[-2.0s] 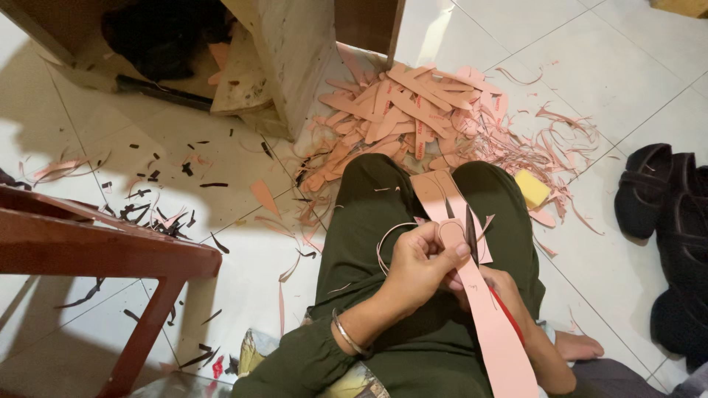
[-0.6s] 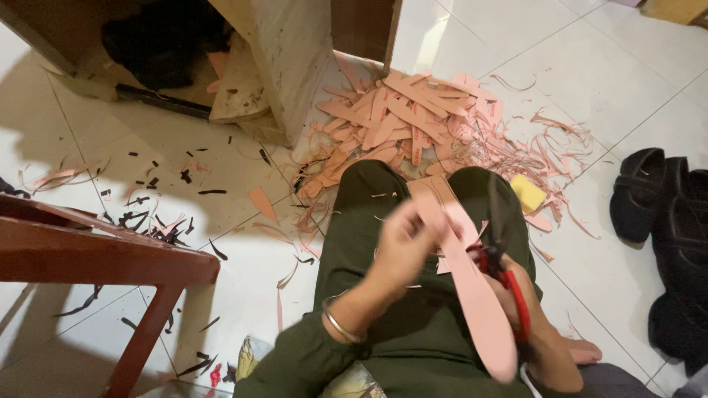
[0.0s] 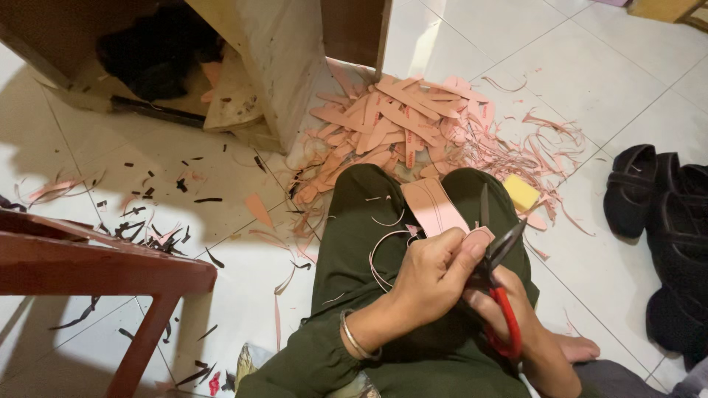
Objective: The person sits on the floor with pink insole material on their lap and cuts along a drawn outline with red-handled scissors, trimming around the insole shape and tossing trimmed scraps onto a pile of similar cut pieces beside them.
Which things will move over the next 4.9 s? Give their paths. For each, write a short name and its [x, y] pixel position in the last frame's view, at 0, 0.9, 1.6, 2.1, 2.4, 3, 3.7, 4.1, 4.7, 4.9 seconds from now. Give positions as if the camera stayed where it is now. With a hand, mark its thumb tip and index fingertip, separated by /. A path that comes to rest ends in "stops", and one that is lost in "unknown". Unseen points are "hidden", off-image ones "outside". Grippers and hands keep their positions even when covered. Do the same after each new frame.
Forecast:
red-handled scissors: [490, 276] [486, 274] [484, 274] [483, 281] [486, 282] [495, 289] [496, 261] [472, 286] [476, 292] [478, 292]
cut pink insole piece: [478, 239] [476, 236] [475, 238] [475, 238] [476, 239] [474, 248] [414, 223] [368, 234] [365, 245] [365, 240]
left hand: [479, 244]/[459, 261] [472, 243]/[466, 263] [470, 246]/[467, 267] [470, 246]/[467, 267] [473, 250]/[468, 270] [469, 256]/[463, 274] [492, 292]/[458, 291] [461, 248]/[453, 240] [464, 253]/[455, 259] [460, 256]/[451, 261]
right hand: [469, 294]/[459, 273] [464, 296]/[461, 283] [464, 298]/[464, 288] [469, 291]/[470, 289] [469, 285]/[471, 291] [482, 298]/[476, 298] [480, 275]/[468, 280] [457, 299]/[450, 301] [463, 300]/[456, 304] [464, 303]/[460, 311]

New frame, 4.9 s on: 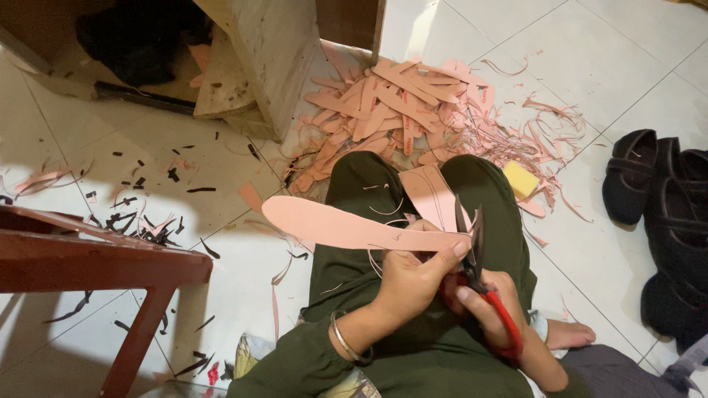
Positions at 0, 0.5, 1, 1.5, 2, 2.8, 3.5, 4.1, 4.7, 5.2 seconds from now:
red-handled scissors: [476, 281] [477, 282] [471, 284] [472, 288] [474, 290] [475, 287] [523, 248] [481, 251] [464, 246] [463, 247]
cut pink insole piece: [363, 231] [364, 216] [375, 180] [391, 174] [395, 171] [390, 175] [310, 149] stops
left hand: [459, 246]/[449, 251] [460, 245]/[451, 247] [447, 250]/[443, 250] [450, 258]/[445, 256] [451, 255]/[445, 250] [450, 254]/[445, 249] [357, 168]/[336, 155] [396, 237]/[389, 203] stops
right hand: [462, 292]/[458, 300] [462, 293]/[467, 308] [466, 311]/[452, 292] [464, 312]/[460, 303] [465, 317]/[464, 304] [459, 299]/[469, 306] [506, 252]/[498, 256] [465, 254]/[485, 263] [454, 258]/[477, 261] [453, 258]/[480, 263]

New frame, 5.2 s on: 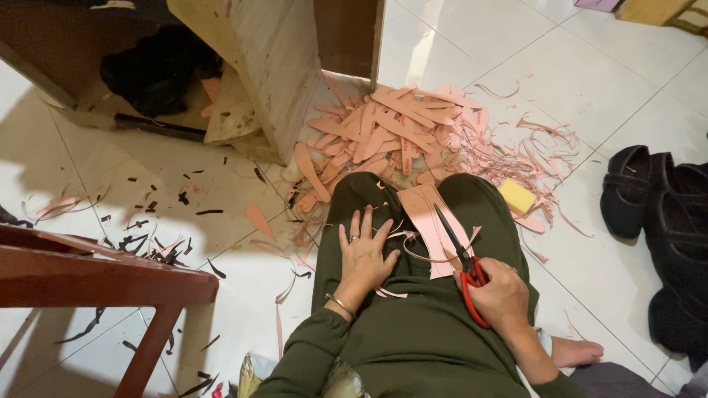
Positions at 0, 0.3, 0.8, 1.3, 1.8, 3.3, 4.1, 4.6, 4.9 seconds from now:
red-handled scissors: [465, 263] [466, 263] [466, 263] [466, 263] [468, 264] [474, 258] [502, 265] [547, 261] [558, 260]
pink sheet with drawn insole outlines: [436, 230] [436, 230] [436, 230] [436, 230] [436, 230] [436, 230] [445, 194] [448, 214] [451, 229]
left hand: [397, 254]/[390, 221] [397, 254]/[390, 221] [397, 254]/[390, 221] [397, 255]/[390, 221] [398, 254]/[391, 222] [344, 8]/outside [436, 226]/[409, 186] [448, 251]/[448, 242] [376, 263]/[379, 239]
right hand: [455, 275]/[482, 279] [456, 274]/[480, 277] [456, 275]/[481, 277] [455, 277]/[481, 279] [458, 276]/[481, 276] [465, 270]/[488, 274] [483, 269]/[486, 270] [500, 268]/[504, 256] [510, 266]/[514, 258]

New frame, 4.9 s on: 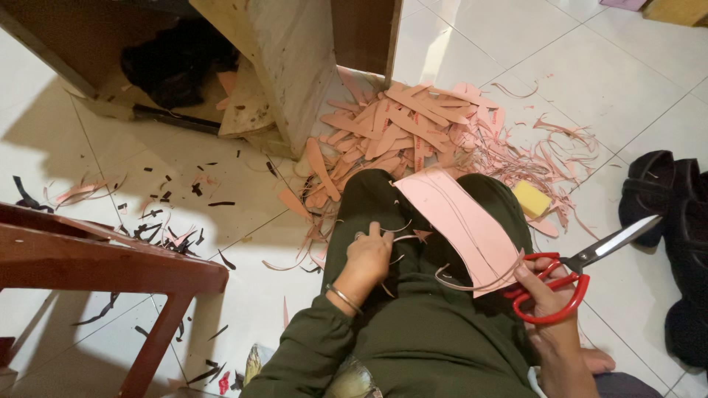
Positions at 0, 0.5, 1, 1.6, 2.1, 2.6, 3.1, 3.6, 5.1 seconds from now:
red-handled scissors: [571, 265] [609, 277] [607, 264] [654, 263] [632, 254] [627, 245] [504, 270] [501, 268] [503, 254]
pink sheet with drawn insole outlines: [461, 230] [479, 206] [442, 219] [508, 223] [483, 237] [473, 234] [465, 267] [464, 274] [475, 282]
left hand: [384, 261]/[388, 237] [433, 239]/[417, 195] [444, 240]/[459, 243] [371, 199]/[370, 181] outside [453, 254]/[447, 232] [457, 262]/[442, 211] [458, 272]/[441, 222] [468, 283]/[449, 239]
right hand: [521, 269]/[525, 262] [550, 270]/[565, 269] [540, 276]/[556, 263] [589, 258]/[607, 256] [563, 253]/[579, 248] [564, 249]/[566, 237] [483, 290]/[468, 272] [474, 282]/[467, 261] [472, 268]/[464, 248]

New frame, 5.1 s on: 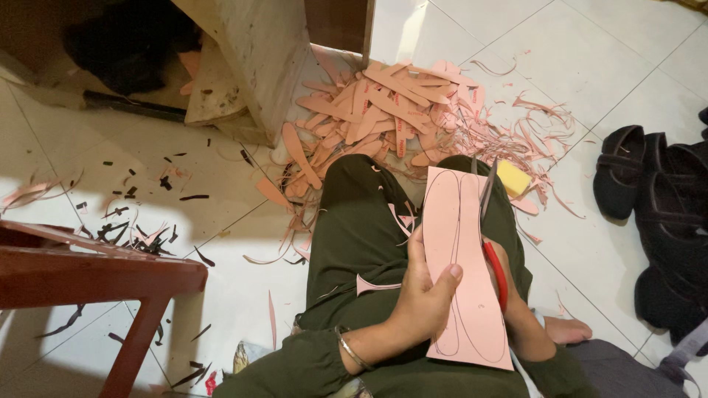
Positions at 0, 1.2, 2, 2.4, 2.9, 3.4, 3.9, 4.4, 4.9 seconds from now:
red-handled scissors: [487, 234] [491, 231] [490, 234] [510, 226] [508, 263] [477, 274] stops
pink sheet with drawn insole outlines: [462, 265] [465, 268] [462, 270] [429, 234] [436, 198] [366, 185] [363, 200] stops
left hand: [456, 267]/[436, 224] [460, 273]/[438, 227] [456, 274]/[434, 228] [423, 243]/[398, 195] [454, 263]/[446, 220] [426, 238]/[404, 220] [432, 250]/[406, 227] [437, 257]/[417, 234] [436, 256]/[417, 238]
right hand: [457, 251]/[448, 231] [468, 242]/[454, 237] [478, 246]/[461, 248] [515, 236]/[482, 242] [478, 286]/[468, 266] [462, 307]/[450, 281] [467, 304]/[456, 291] [469, 291]/[457, 292] [470, 290]/[469, 306]

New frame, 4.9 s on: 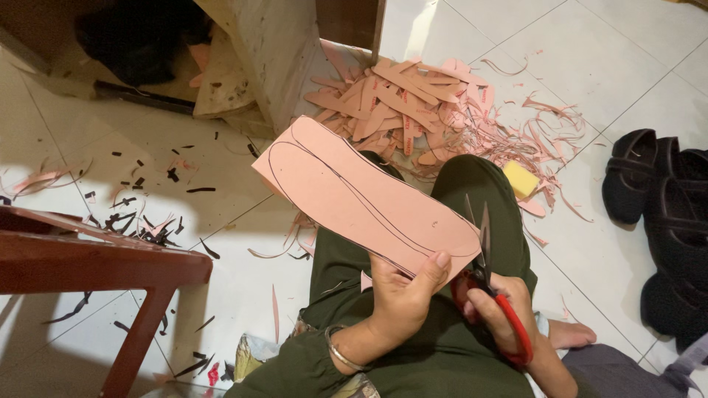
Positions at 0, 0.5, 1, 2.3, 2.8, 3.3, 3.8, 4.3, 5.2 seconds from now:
red-handled scissors: [485, 279] [487, 284] [485, 290] [490, 296] [494, 300] [491, 297] [497, 297] [508, 281] [538, 236]
pink sheet with drawn insole outlines: [366, 201] [390, 187] [397, 182] [411, 189] [429, 199] [429, 200] [441, 208] [452, 218] [429, 195]
left hand: [441, 255]/[422, 236] [440, 261]/[422, 228] [437, 265]/[424, 224] [442, 275]/[431, 235] [446, 287]/[438, 236] [447, 287]/[436, 231] [452, 296]/[443, 242] [457, 303]/[444, 230] [410, 256]/[409, 195]
right hand: [474, 291]/[472, 306] [482, 310]/[468, 305] [472, 308]/[472, 313] [473, 305]/[472, 319] [475, 311]/[464, 313] [469, 306]/[465, 312] [471, 305]/[466, 313] [482, 293]/[472, 274] [509, 255]/[494, 232]

